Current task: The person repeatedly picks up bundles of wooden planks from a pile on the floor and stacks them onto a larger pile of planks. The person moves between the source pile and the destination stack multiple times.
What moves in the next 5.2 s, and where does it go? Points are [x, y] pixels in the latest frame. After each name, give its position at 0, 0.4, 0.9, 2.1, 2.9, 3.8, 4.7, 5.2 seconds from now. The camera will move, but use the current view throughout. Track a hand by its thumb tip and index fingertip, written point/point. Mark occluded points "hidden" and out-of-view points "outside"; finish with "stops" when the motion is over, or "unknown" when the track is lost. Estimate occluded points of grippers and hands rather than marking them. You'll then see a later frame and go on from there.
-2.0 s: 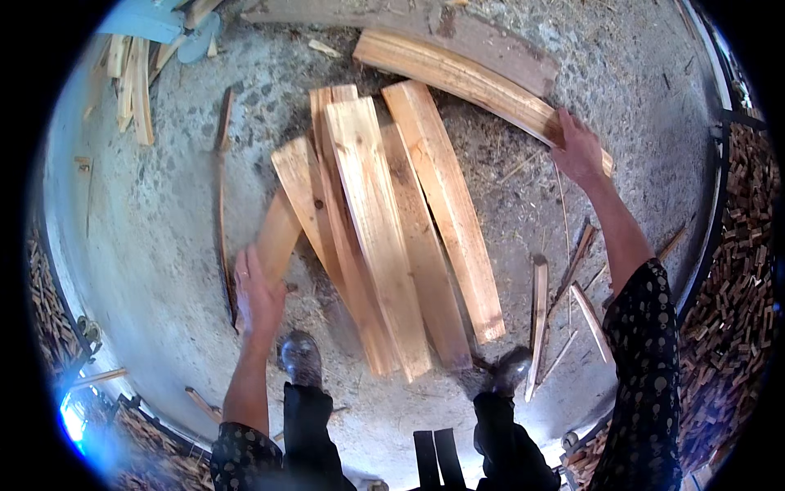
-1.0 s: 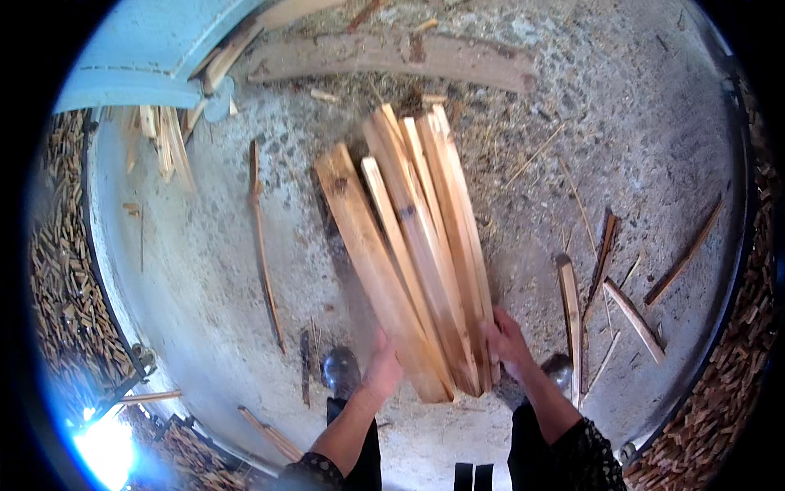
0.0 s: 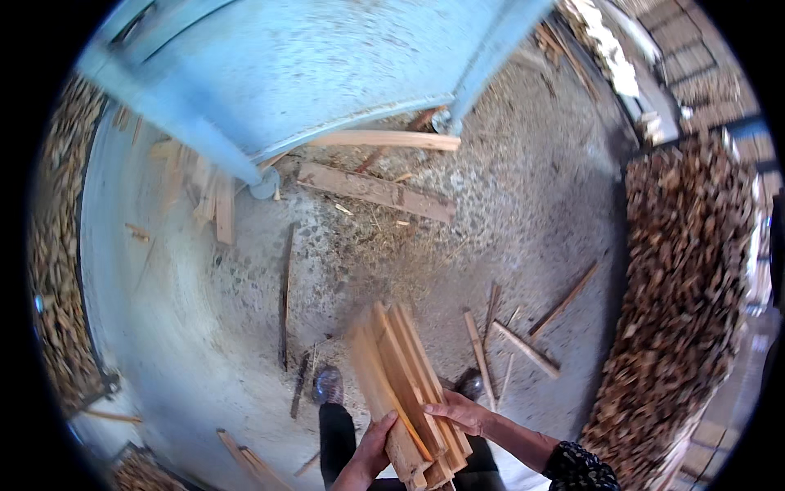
bundle of narrow wooden planks: [405, 395] [329, 400] [370, 357] [360, 350] [371, 331] [359, 324] [369, 321] [364, 317]
pale wooden plank: [380, 139] [380, 139] [380, 139] [351, 361] [328, 304] [319, 308] [322, 283] [320, 295]
dusty brown board: [374, 191] [374, 191] [374, 191] [374, 191] [414, 211] [353, 148] [363, 153] [367, 146]
left hand: [393, 413]/[398, 404] [307, 413]/[322, 406] [356, 378]/[365, 381] [334, 373]/[349, 372] [350, 354]/[361, 359] [344, 349]/[352, 352] [360, 348]/[371, 353] [357, 342]/[367, 345]
right hand: [426, 406]/[417, 393] [311, 413]/[329, 400] [365, 261]/[359, 246] [339, 346]/[346, 341] [379, 209]/[391, 210] [332, 167]/[341, 152] [339, 162]/[328, 148] [343, 161]/[333, 142]

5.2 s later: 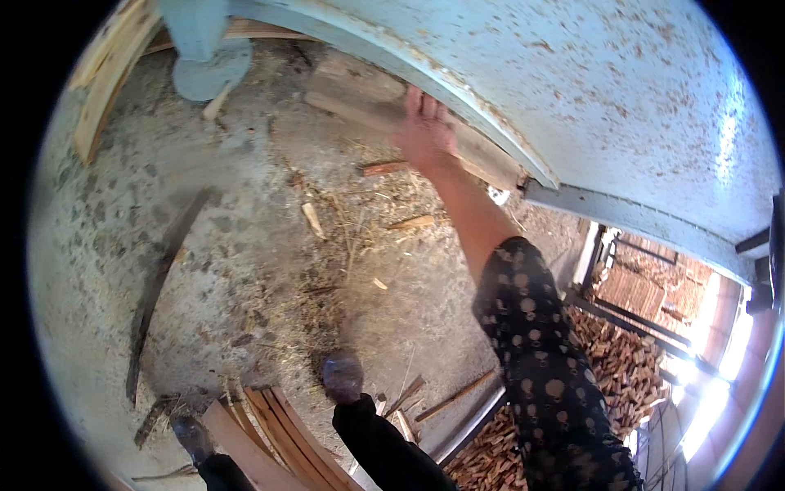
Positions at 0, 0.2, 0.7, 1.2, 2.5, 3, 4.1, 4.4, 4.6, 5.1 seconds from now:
bundle of narrow wooden planks: [292, 442] [285, 461] outside outside hidden hidden hidden hidden hidden hidden
pale wooden plank: [245, 452] [257, 469] outside outside hidden hidden hidden hidden hidden hidden
right hand: [396, 136]/[417, 86] [354, 210]/[366, 138] outside outside unknown

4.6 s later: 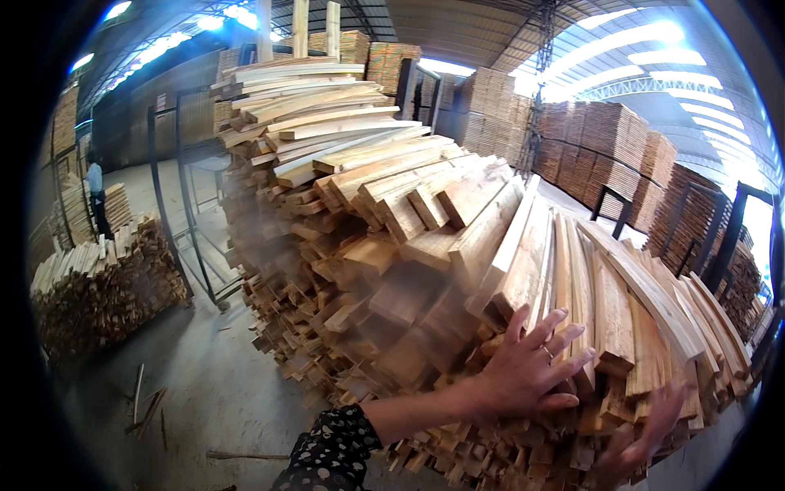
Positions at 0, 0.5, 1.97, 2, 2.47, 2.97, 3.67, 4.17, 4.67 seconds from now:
bundle of narrow wooden planks: [601, 301] [629, 331] hidden hidden hidden hidden hidden hidden hidden
left hand: [577, 399]/[587, 352] [600, 383]/[607, 363] unknown
right hand: [633, 415]/[659, 385] [587, 409]/[603, 389] [128, 475]/[130, 480] [125, 473]/[128, 479] unknown

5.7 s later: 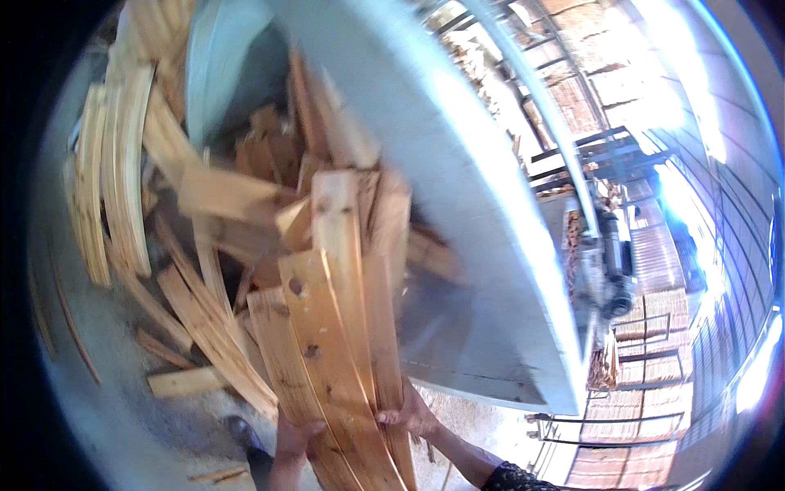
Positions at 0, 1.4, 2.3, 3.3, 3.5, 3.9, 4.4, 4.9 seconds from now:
bundle of wide knotty planks: [337, 362] outside outside hidden hidden hidden hidden hidden
left hand: [326, 426]/[302, 391] outside outside unknown
right hand: [376, 419]/[387, 369] outside outside unknown

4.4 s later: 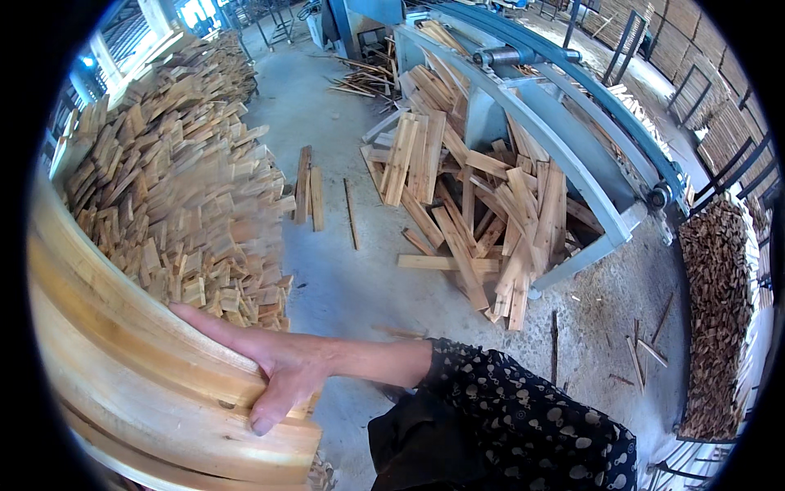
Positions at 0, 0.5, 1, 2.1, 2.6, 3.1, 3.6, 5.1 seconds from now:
bundle of wide knotty planks: [153, 374] [93, 421] hidden hidden hidden hidden hidden hidden
left hand: [244, 449]/[215, 432] outside/[182, 482] outside unknown
right hand: [269, 442]/[179, 301] [191, 485]/[138, 384] outside/[122, 402] unknown

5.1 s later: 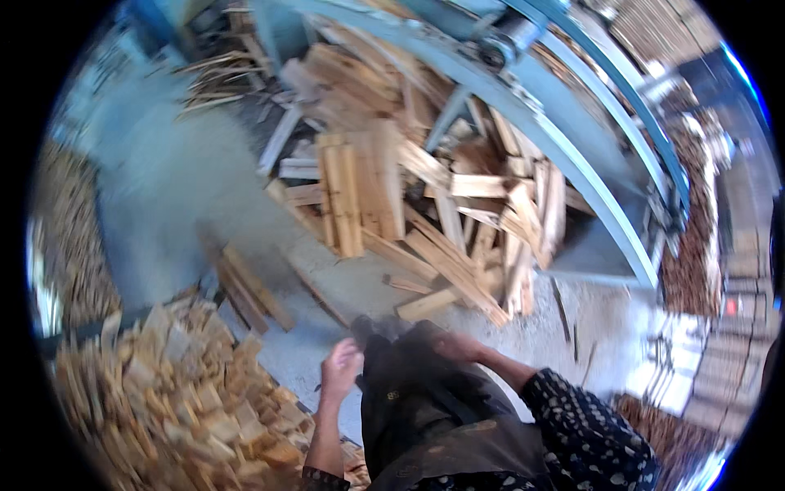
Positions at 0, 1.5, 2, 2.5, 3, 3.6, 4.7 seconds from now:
bundle of yellowish wooden planks: [358, 190] [358, 194] [366, 196] [357, 210] [274, 219] [267, 208] [292, 272]
left hand: [359, 357]/[351, 341] [326, 202]/[321, 197] [335, 193]/[333, 186] [327, 210]/[325, 205] [295, 212]/[294, 211] [291, 200]/[286, 201] [255, 240]/[263, 239]
right hand: [436, 351]/[431, 339] [385, 195]/[384, 191] [365, 199]/[374, 189] [352, 203]/[359, 190] [300, 181]/[306, 174] [283, 174]/[287, 175] [366, 259]/[370, 259]

